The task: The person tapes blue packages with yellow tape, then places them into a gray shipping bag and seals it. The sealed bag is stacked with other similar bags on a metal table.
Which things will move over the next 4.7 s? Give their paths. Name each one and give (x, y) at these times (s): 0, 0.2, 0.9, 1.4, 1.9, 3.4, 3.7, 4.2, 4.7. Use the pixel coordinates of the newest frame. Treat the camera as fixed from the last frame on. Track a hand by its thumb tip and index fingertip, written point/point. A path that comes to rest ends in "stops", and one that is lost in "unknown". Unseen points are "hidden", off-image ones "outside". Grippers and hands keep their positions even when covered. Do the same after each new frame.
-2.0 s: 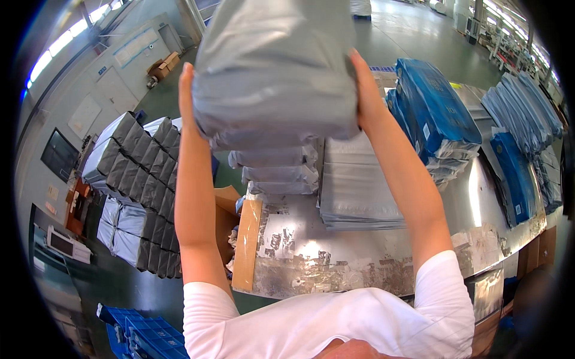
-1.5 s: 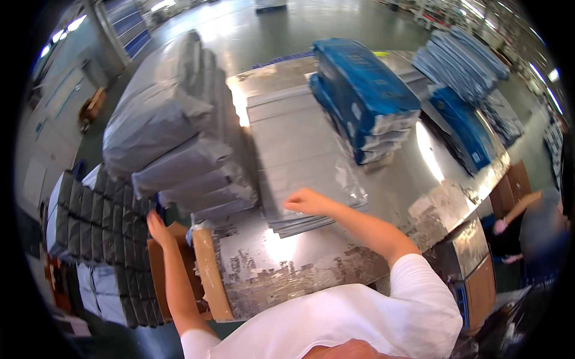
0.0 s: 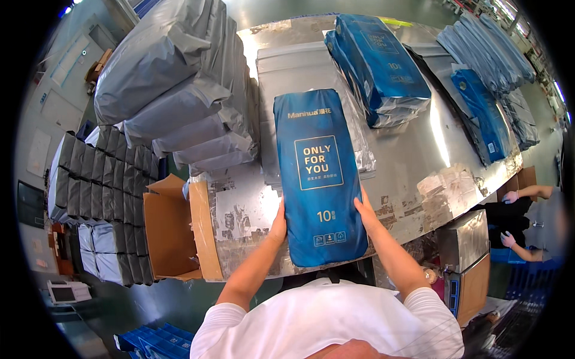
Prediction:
blue Manhua package: (319, 175) (321, 193) (329, 226) (325, 224) (322, 222) hidden hidden hidden hidden
gray shipping bag: (292, 76) (292, 76) (297, 115) (301, 108) (312, 124) (318, 159) (320, 157) (320, 151) (319, 166)
left hand: (280, 201)/(290, 194) (282, 235)/(289, 224) (275, 168)/(275, 163) (277, 150)/(277, 148) (276, 198)/(275, 199) (289, 243)/(292, 245) (282, 247)/(286, 248) (279, 227)/(285, 223) (271, 224)/(272, 231)
right hand: (363, 195)/(356, 187) (367, 223)/(360, 220) (358, 151)/(359, 148) (355, 138)/(356, 135) (357, 188)/(360, 188) (293, 238)/(292, 236) (385, 282)/(385, 279) (376, 218)/(371, 215) (369, 212)/(371, 222)

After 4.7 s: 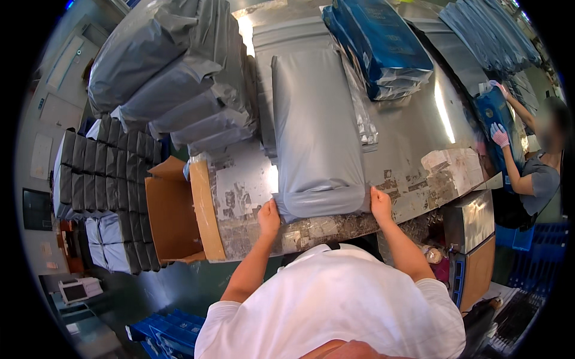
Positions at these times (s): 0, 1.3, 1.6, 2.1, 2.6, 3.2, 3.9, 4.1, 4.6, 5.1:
gray shipping bag: (319, 135) (151, 11) (106, 15) (115, 20) stops
blue Manhua package: (382, 43) (382, 43) (382, 43) (382, 43) (378, 30) (340, 131) (326, 156) (337, 168) (338, 165) (324, 160)
left hand: (272, 197)/(274, 204) (74, 89)/(77, 64) (54, 56)/(66, 45) (195, 177)/(198, 181) (281, 213)/(284, 211) (261, 177)/(264, 170) (272, 185)/(286, 178) (271, 177)/(286, 173) (271, 171)/(287, 168) (281, 190)/(282, 185)
right hand: (372, 183)/(375, 194) outside unknown

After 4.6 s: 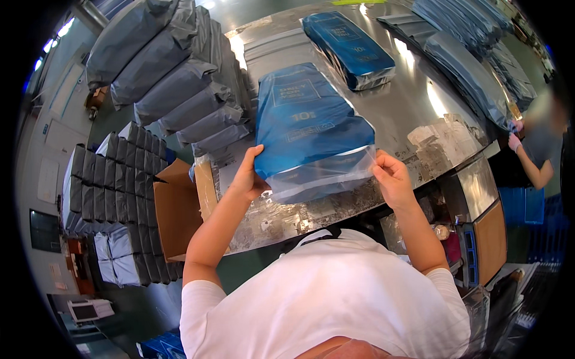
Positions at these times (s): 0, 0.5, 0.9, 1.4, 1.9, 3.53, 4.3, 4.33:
blue Manhua package: (310, 126) (304, 141) (296, 145) (306, 155) (299, 142) hidden hidden hidden
gray shipping bag: (274, 52) (274, 52) (274, 52) (278, 77) (280, 80) (290, 107) (290, 105) (293, 103)
left hand: (259, 145)/(276, 149) (275, 176)/(278, 175) (283, 191)/(286, 189) (264, 130)/(265, 128) (268, 136)/(266, 133) (287, 201)/(288, 206) (294, 196)/(295, 202) (292, 197)/(293, 203)
right hand: (372, 170)/(372, 173) (378, 150)/(371, 148) (356, 175)/(353, 176) (332, 108)/(334, 105) (341, 113)/(339, 112) (336, 197)/(340, 192) (295, 186)/(293, 184) (299, 183)/(298, 182)

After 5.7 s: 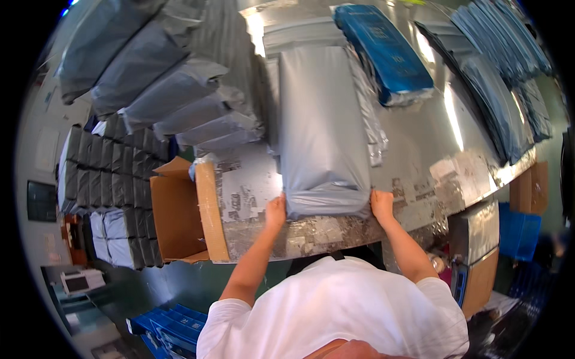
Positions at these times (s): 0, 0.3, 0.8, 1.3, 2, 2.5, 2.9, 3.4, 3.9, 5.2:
gray shipping bag: (139, 67) (139, 67) (139, 67) (139, 67) (139, 67) (153, 59) (165, 58) (180, 49) (186, 45) (157, 39)
gray shipping bag: (323, 133) (322, 128) (325, 129) (342, 57) hidden outside stops
left hand: (280, 195)/(280, 206) (288, 193)/(287, 193) (301, 169)/(296, 158) (366, 233)/(390, 127) unknown
right hand: (371, 191)/(374, 198) (378, 184)/(377, 184) (378, 159)/(359, 161) (389, 148)/(358, 135) unknown

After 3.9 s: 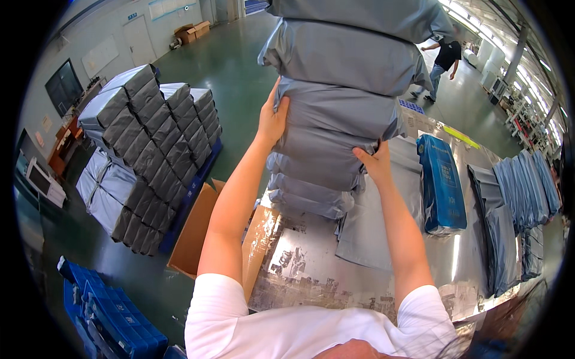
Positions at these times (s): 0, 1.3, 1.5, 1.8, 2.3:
gray shipping bag: (340, 108) (306, 74) stops
blue Manhua package: (441, 182) (441, 182) (441, 182) (439, 189) (443, 225)
left hand: (288, 99)/(280, 80) (348, 299)/(354, 293) (385, 268)/(386, 263) (415, 204)/(408, 206) (421, 258)/(417, 247)
right hand: (354, 150)/(372, 127) (421, 277)/(418, 279) (455, 245)/(451, 246) (462, 214)/(455, 212) (456, 269)/(446, 269)

